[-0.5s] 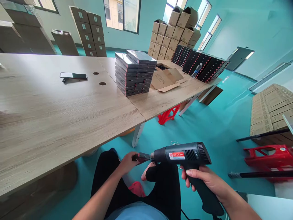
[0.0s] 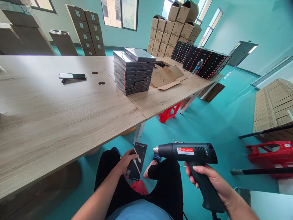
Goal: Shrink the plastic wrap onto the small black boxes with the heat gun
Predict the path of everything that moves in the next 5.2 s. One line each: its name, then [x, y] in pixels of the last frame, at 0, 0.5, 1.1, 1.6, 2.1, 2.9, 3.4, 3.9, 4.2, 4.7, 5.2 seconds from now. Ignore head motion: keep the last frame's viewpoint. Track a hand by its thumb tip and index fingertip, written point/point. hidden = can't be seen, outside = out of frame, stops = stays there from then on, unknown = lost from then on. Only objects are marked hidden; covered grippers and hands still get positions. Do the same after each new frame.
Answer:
small black plastic-wrapped box: [137, 161] [134, 157] [140, 154] [137, 158] [139, 156] [143, 152] [145, 155] [143, 156] [140, 151] [142, 151] [143, 157]
black heat gun with red label: [190, 155] [182, 172] [180, 174] [171, 156] [171, 160] [185, 159] [189, 154] [171, 156] [178, 163] [186, 160] [186, 154]
left hand: [139, 156]/[139, 153] [132, 150]/[136, 150] [145, 149]/[141, 144] [141, 146]/[139, 148] unknown
right hand: [191, 167]/[185, 166] [187, 188]/[179, 186] [183, 191]/[177, 188] [169, 169]/[166, 170] [174, 174]/[169, 173] [181, 172]/[176, 169] [188, 162]/[182, 160] [169, 170]/[165, 172] [177, 176]/[171, 174] [183, 170]/[176, 167] [184, 164]/[178, 162]

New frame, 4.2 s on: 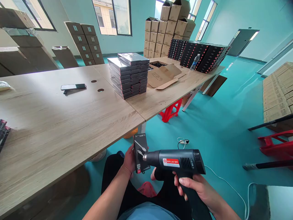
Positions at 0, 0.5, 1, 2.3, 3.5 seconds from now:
small black plastic-wrapped box: [141, 153] [143, 152] [145, 158] [143, 161] [141, 151]
black heat gun with red label: [178, 162] [186, 159] [186, 153] [171, 141] [180, 164]
left hand: [136, 143]/[143, 143] [136, 143]/[144, 144] [140, 148]/[146, 150] [139, 147]/[142, 150] [135, 144]/[143, 142]
right hand: [177, 176]/[172, 173] [184, 169]/[177, 167] [184, 162]/[179, 161] [172, 156]/[170, 158] [179, 186]/[175, 185]

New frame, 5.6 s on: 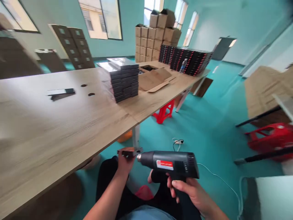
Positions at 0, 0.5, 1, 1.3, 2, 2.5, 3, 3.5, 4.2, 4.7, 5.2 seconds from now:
small black plastic-wrapped box: hidden [126, 158] [127, 157] [128, 157] [131, 159] [134, 164] [132, 165] [131, 162] [131, 165] [134, 167] [133, 162]
black heat gun with red label: [172, 164] [166, 161] [172, 156] [171, 158] [176, 171] [164, 142] [160, 137] [164, 160] [179, 157] [166, 152] [153, 167]
right hand: [169, 182]/[165, 186] [164, 175]/[160, 175] [170, 172]/[166, 175] [172, 174]/[167, 173] [176, 184]/[171, 181] [163, 154]/[161, 154] [160, 149]/[158, 150] [169, 180]/[167, 182] [180, 166]/[175, 164] [168, 167]/[164, 166] [158, 177]/[160, 181]

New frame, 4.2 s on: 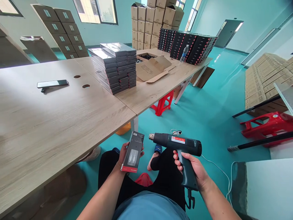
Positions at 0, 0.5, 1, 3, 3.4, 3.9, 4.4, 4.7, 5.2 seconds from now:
small black plastic-wrapped box: [133, 152] [135, 154] [134, 150] [128, 146] [124, 146] [133, 147] [133, 151] [138, 156] [132, 155]
black heat gun with red label: [179, 144] [167, 140] [154, 154] [166, 154] [157, 148] [182, 153] [176, 158] [173, 144] [164, 158]
left hand: [131, 142]/[140, 141] [133, 144]/[138, 146] [131, 143]/[134, 144] [124, 140]/[127, 141] [124, 142]/[125, 140] [129, 147]/[131, 143] [130, 150]/[130, 148] [134, 155]/[134, 151] [130, 153]/[130, 150]
right hand: [180, 153]/[175, 151] [169, 154]/[164, 153] [159, 163]/[161, 166] [164, 167]/[160, 167] [157, 161]/[156, 165] [184, 165]/[179, 163] [177, 169]/[173, 169] [173, 154]/[169, 154] [169, 172]/[166, 171]

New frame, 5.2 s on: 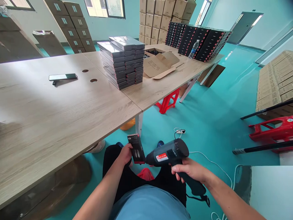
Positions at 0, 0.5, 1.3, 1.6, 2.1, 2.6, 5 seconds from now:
small black plastic-wrapped box: [136, 149] [141, 140] [141, 142] [141, 140] [138, 138] [138, 140] hidden
black heat gun with red label: [169, 154] [182, 142] [172, 139] [174, 139] [177, 141] [171, 141] [169, 137]
left hand: [134, 147]/[134, 144] [137, 144]/[139, 140] stops
right hand: [173, 167]/[170, 167] [184, 153]/[179, 151] [169, 156]/[167, 158] [171, 154]/[168, 156] [177, 154]/[173, 153] [170, 157]/[167, 160] [171, 154]/[169, 155]

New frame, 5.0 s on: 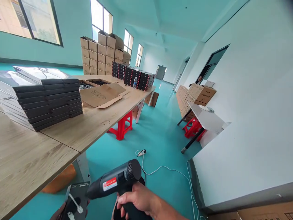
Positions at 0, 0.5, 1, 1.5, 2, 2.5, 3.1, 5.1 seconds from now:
small black plastic-wrapped box: hidden hidden hidden [69, 214] outside outside outside hidden
black heat gun with red label: [117, 182] [107, 199] [134, 185] [119, 191] [130, 192] [117, 187] [107, 216] [108, 179]
right hand: [119, 207]/[119, 208] [119, 219]/[118, 217] [133, 208]/[129, 205] outside [133, 209]/[130, 208] [118, 216]/outside outside [107, 208]/[109, 205]

